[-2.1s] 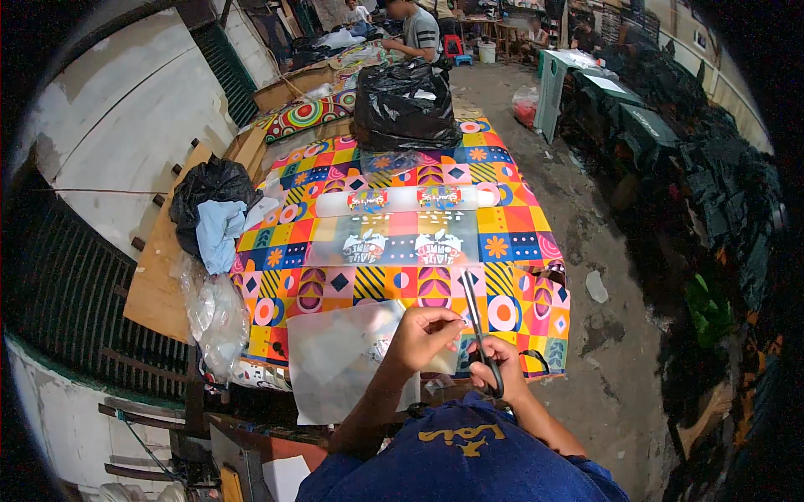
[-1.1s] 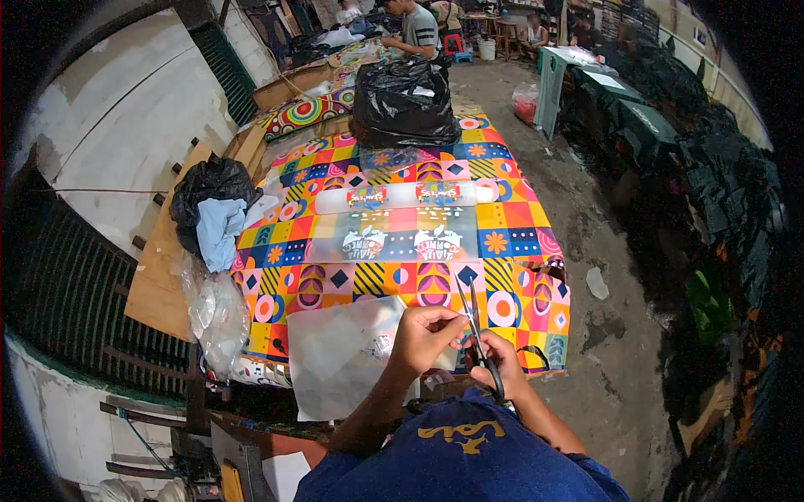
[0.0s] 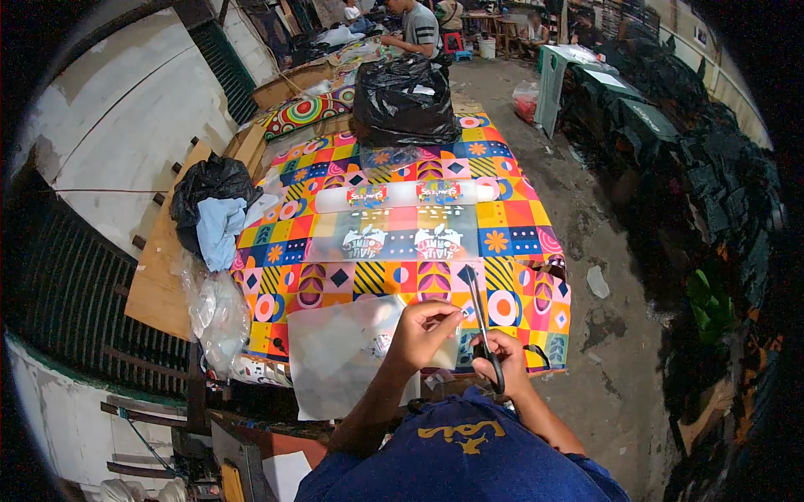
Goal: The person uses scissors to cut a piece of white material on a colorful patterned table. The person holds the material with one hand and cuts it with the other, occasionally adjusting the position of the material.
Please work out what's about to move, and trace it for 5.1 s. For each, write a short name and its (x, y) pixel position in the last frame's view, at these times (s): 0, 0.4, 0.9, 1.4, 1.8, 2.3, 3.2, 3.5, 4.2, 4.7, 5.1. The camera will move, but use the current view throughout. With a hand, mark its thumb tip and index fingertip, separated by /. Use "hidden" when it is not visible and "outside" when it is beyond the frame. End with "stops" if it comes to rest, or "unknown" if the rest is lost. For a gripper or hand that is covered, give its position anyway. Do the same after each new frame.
black-handled scissors: (482, 334) (482, 334) (479, 336) (477, 338) (477, 339) (473, 336) (463, 361) (463, 372) (516, 337) stops
small printed film label: (457, 310) (451, 303) (442, 296) (447, 305) (454, 307) (462, 313) (449, 341) (440, 356) (392, 357) (395, 347) (383, 342)
left hand: (458, 317)/(462, 315) (447, 308)/(449, 301) (439, 302)/(440, 295) (443, 305)/(442, 301) (451, 308)/(449, 297) (459, 318)/(460, 311) (446, 347)/(449, 339) (436, 361)/(439, 355) (397, 362)/(396, 369) (399, 352)/(398, 355) (387, 346)/(382, 353)
right hand: (470, 362)/(474, 344) (469, 363)/(473, 346) (467, 368)/(470, 349) (467, 372)/(467, 350) (466, 373)/(467, 349) (462, 368)/(465, 348) (457, 387)/(460, 370) (451, 392)/(457, 375) (502, 348)/(504, 346) (503, 345)/(505, 344) (496, 344)/(499, 344)

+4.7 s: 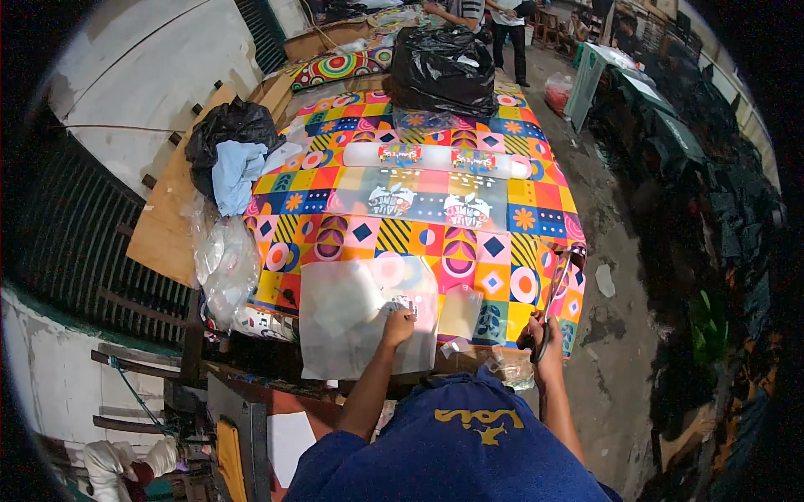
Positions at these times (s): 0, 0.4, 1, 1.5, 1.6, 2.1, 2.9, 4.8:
black-handled scissors: (546, 311) (541, 308) (526, 328) (509, 322) (506, 324) (503, 322) (496, 325) (486, 329)
translucent white film strip: (454, 346) (454, 346) (459, 345) (463, 344) (461, 344) (465, 291) (480, 283) (476, 295)
left hand: (414, 316)/(413, 319) (402, 309)/(395, 316) (456, 352)/(452, 343) (458, 340)/(456, 338) (457, 340)/(455, 337) (457, 296)/(446, 276) (482, 279)/(474, 263) (478, 288)/(471, 284)
right hand: (533, 318)/(533, 318) (526, 317)/(527, 317) (510, 334)/(521, 324) (499, 336)/(509, 323) (500, 339)/(508, 324) (494, 343)/(502, 325) (482, 357)/(488, 328) (478, 342)/(488, 328)

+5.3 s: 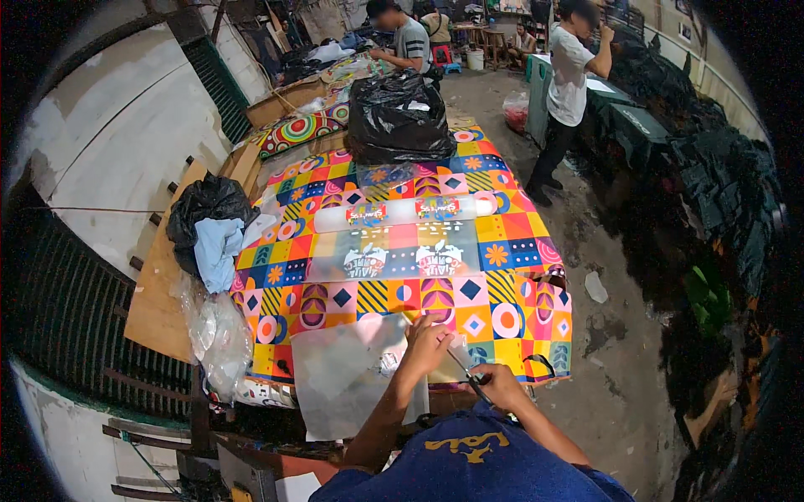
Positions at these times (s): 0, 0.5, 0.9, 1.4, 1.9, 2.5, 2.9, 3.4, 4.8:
black-handled scissors: (466, 373) (466, 374) (455, 353) (427, 375) (442, 389) (448, 390) (439, 377) (439, 381) (464, 369)
translucent white film strip: (454, 341) (450, 347) (435, 311) (416, 349) (436, 356) (446, 364) (443, 353) (442, 347) (449, 338)
left hand: (450, 336)/(446, 334) (448, 342)/(450, 340) (422, 306)/(430, 305) (397, 336)/(401, 338) (407, 353)/(416, 360) (419, 353)/(426, 360) (412, 338)/(418, 346) (415, 340)/(418, 339) (443, 335)/(448, 329)
right hand: (464, 387)/(471, 380) (457, 390)/(464, 368) (470, 366)/(458, 320) unknown

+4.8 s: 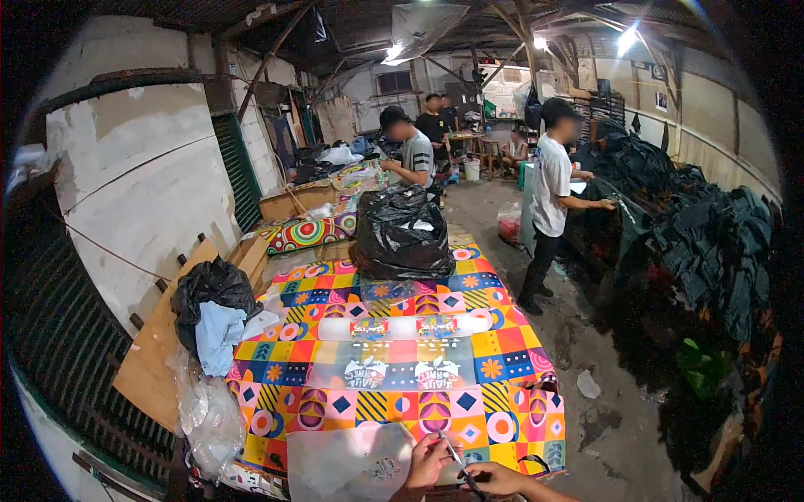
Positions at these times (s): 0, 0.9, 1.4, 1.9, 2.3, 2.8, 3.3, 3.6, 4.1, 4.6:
black-handled scissors: (462, 471) (497, 478) (489, 469) (493, 466) (494, 469) (489, 464) (499, 444) (516, 424) (530, 417) (536, 415)
translucent white film strip: (448, 444) (485, 454) (469, 468) (465, 450) (463, 454) (454, 451) (465, 428) (487, 396) (515, 394) (521, 392)
left hand: (443, 442)/(447, 437) (477, 452)/(478, 450) (467, 467)/(465, 465) (452, 454)/(449, 454) (452, 457)/(451, 458) (440, 457)/(439, 455) (455, 428)/(453, 426) (482, 400)/(478, 396) (510, 394)/(504, 385) (520, 398)/(514, 391)
right hand: (470, 488)/(460, 475) (496, 492)/(493, 488) (507, 483)/(497, 475) (504, 480)/(490, 467) (505, 479)/(492, 466) (502, 480)/(488, 464) (504, 465)/(496, 454) (516, 456)/(510, 437) (533, 452)/(525, 428) (540, 447)/(531, 425)

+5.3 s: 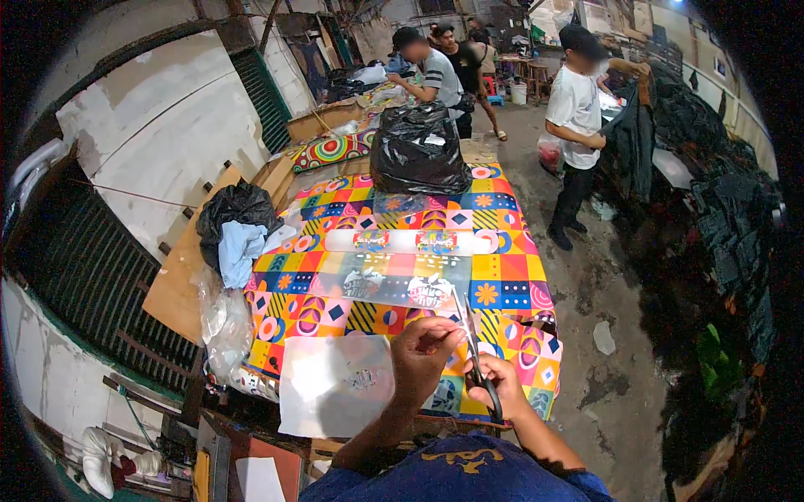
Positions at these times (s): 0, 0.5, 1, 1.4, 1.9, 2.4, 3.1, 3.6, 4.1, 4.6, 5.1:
translucent white film strip: (462, 328) (462, 328) (466, 333) (470, 337) (471, 338) (472, 339) (470, 342) (467, 342) (469, 336) (467, 343) (467, 346)
left hand: (456, 333)/(449, 326) (461, 335)/(454, 323) (461, 338)/(457, 329) (465, 339)/(461, 332) (464, 343)/(462, 333) (466, 343)/(463, 335) (462, 345)/(463, 340) (461, 346)/(461, 344) (466, 343)/(465, 338) (463, 348)/(464, 345) (462, 348)/(462, 350)
right hand: (463, 393)/(467, 372) (461, 388)/(466, 372) (463, 390)/(468, 372) (472, 396)/(474, 372) (473, 396)/(477, 375) (472, 397)/(477, 376) (473, 398)/(478, 379) (476, 400)/(480, 381) (473, 393)/(479, 375) (478, 399)/(482, 380) (479, 401)/(483, 384)

